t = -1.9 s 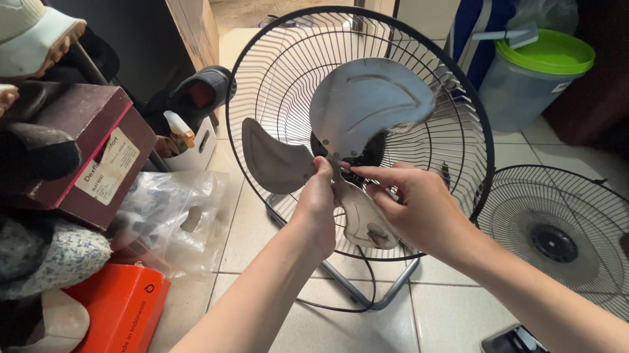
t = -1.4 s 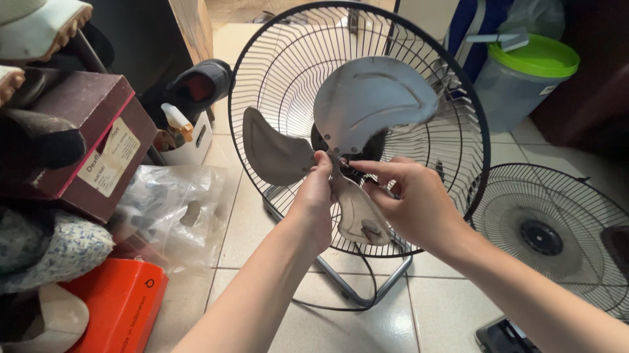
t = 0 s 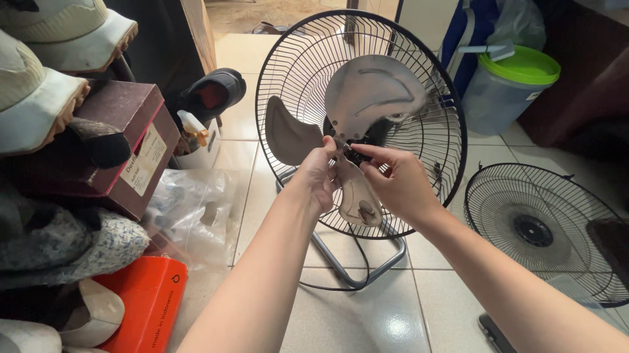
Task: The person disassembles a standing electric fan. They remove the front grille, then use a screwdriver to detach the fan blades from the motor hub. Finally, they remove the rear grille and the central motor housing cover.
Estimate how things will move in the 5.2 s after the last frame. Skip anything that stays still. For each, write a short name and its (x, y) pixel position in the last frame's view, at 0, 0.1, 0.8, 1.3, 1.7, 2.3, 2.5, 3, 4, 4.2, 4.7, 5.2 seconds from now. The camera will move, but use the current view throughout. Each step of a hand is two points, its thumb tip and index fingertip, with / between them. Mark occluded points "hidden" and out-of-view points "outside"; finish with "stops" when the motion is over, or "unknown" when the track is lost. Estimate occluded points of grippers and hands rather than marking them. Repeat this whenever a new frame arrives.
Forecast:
three-bladed metal fan propeller: (337, 146) (337, 145) (329, 138) (328, 136) (329, 138) (327, 137) (328, 139) (329, 141) (331, 141) (327, 142) stops
black and silver screwdriver: (360, 158) (361, 157) (353, 150) (351, 145) (353, 149) (353, 148) (353, 146) (357, 153) (355, 152) (352, 156) (342, 155) (342, 157)
left hand: (329, 136)/(342, 145) (329, 136)/(342, 145) (322, 131)/(337, 145) (320, 131)/(339, 146) (322, 130)/(340, 147) (320, 130)/(338, 147) (322, 130)/(338, 145) (323, 134)/(342, 149) (326, 136)/(339, 148) (323, 140)/(334, 148) (317, 142)/(338, 153) (319, 137)/(339, 151)
right hand: (362, 167)/(351, 144) (362, 168)/(350, 147) (358, 158)/(353, 143) (362, 155)/(356, 142) (360, 158)/(354, 142) (362, 156)/(353, 138) (352, 152)/(353, 135) (365, 160)/(355, 141) (362, 159)/(351, 144) (358, 151)/(346, 151) (347, 155)/(348, 159) (348, 163)/(345, 161)

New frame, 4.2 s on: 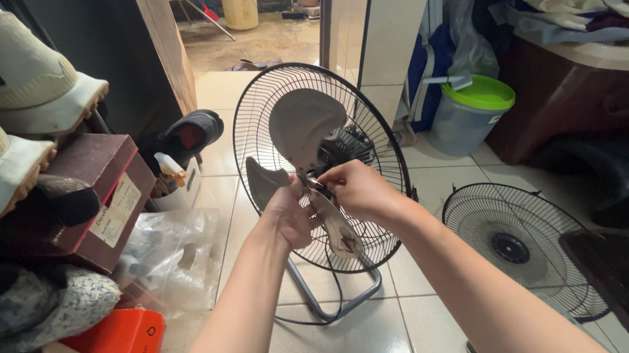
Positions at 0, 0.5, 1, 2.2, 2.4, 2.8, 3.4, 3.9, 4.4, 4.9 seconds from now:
three-bladed metal fan propeller: (301, 177) (297, 178) (299, 180) (329, 180) (332, 182) (321, 182) (312, 176) stops
black and silver screwdriver: (324, 190) (315, 189) (315, 192) (382, 154) (367, 163) (354, 189) (336, 195) stops
black standing fan body with rear grille: (332, 160) (325, 160) (326, 167) (350, 159) (353, 160) (355, 167) (345, 162) stops
left hand: (296, 175)/(308, 182) (291, 178)/(312, 187) (292, 173)/(313, 185) (326, 180)/(339, 177) (328, 185)/(340, 181) (311, 176)/(332, 189) (303, 171)/(321, 186) stops
right hand: (329, 185)/(318, 185) (319, 189)/(321, 192) (320, 197)/(318, 195) (385, 159)/(376, 149) (385, 166)/(365, 157) (364, 198)/(355, 186) (353, 216)/(346, 190) (354, 213)/(342, 193) (354, 214)/(346, 190) (352, 213)/(342, 187)

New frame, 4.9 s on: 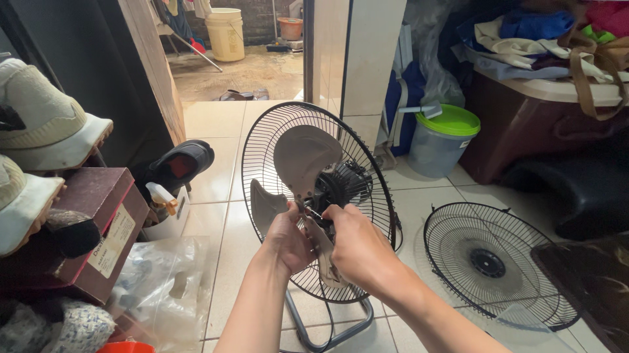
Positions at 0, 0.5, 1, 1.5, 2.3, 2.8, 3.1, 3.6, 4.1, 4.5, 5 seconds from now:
black and silver screwdriver: (324, 223) (323, 219) (322, 219) (319, 217) (320, 219) (322, 220) (319, 219) (317, 219) (333, 201) stops
right hand: (339, 240)/(329, 215) (341, 233)/(329, 218) (333, 228)/(326, 211) (327, 217)/(328, 224) (323, 229)/(328, 216) (325, 230)/(328, 220) (325, 218)/(323, 218) (320, 227)/(324, 222) (321, 210)/(325, 211) (305, 207)/(311, 206) (312, 209)/(318, 209)

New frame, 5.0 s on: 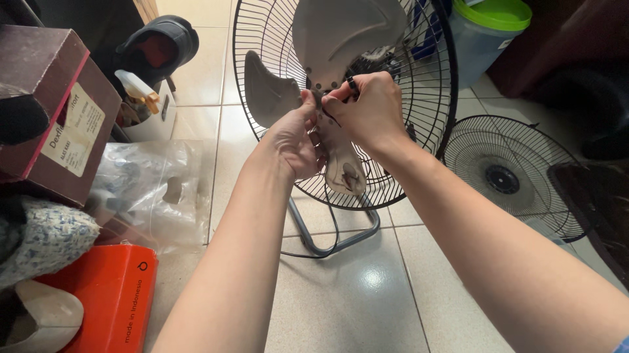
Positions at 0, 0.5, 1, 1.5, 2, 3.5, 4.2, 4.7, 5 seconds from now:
black and silver screwdriver: (354, 90) (355, 97) (354, 107) (355, 171) (356, 176) (347, 178) stops
right hand: (327, 100)/(334, 101) (327, 104)/(336, 102) (320, 98)/(323, 106) (322, 100)/(325, 114) (324, 104)/(325, 118) (326, 105)/(326, 116) (322, 107)/(323, 116) (324, 106)/(324, 118) (318, 108)/(320, 114)

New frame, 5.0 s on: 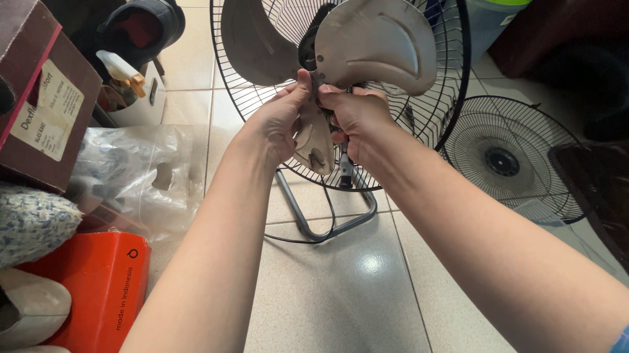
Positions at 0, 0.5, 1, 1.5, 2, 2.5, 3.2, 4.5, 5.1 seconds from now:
three-bladed metal fan propeller: (314, 80) (312, 83) (298, 87) (304, 79) outside outside (523, 113) (395, 146) (399, 139)
black and silver screwdriver: (346, 162) (355, 157) (366, 156) (387, 144) (575, 149) (588, 173) (596, 189) (483, 199) (482, 193)
left hand: (305, 71)/(316, 86) (302, 70)/(316, 72) (291, 79)/(301, 83) (305, 75)/(309, 67) outside outside (530, 119)/(521, 109) (399, 153)/(389, 145) (401, 154)/(387, 145)
right hand: (318, 87)/(320, 93) (333, 85)/(331, 94) (341, 80)/(332, 95) (337, 61)/(334, 76) outside/(535, 25) outside (579, 128)/(560, 137) (464, 156)/(461, 159) (471, 150)/(467, 156)

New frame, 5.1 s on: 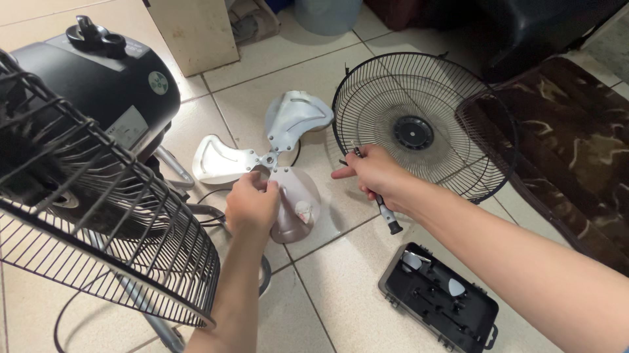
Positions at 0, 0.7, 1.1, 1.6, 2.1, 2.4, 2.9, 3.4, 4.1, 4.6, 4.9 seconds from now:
three-bladed metal fan propeller: (270, 160) (277, 163) (282, 161) (276, 154) (277, 174) stops
black and silver screwdriver: (379, 200) (318, 184) (328, 176) (327, 164) (331, 176) (371, 181) (479, 212) (503, 232) (515, 257) (506, 247) (531, 263)
small dark screw: (342, 163) hidden hidden hidden hidden hidden hidden hidden (457, 247) hidden hidden
left hand: (272, 185)/(255, 175) (222, 212)/(232, 197) (204, 198)/(206, 190) (285, 217)/(282, 222) (254, 231)/(268, 213) (298, 215)/(300, 206) (414, 235)/(423, 227) (441, 250)/(437, 224) (436, 245)/(441, 225) (432, 240)/(431, 217) (392, 168)/(391, 169)
right hand: (350, 154)/(352, 157) (302, 192)/(308, 193) (316, 187)/(319, 189) (317, 177)/(318, 174) (322, 189)/(325, 186) (356, 199)/(358, 190) (450, 229)/(453, 220) (470, 240)/(469, 232) (474, 253)/(469, 242) (489, 235)/(477, 220) (473, 121)/(458, 127)

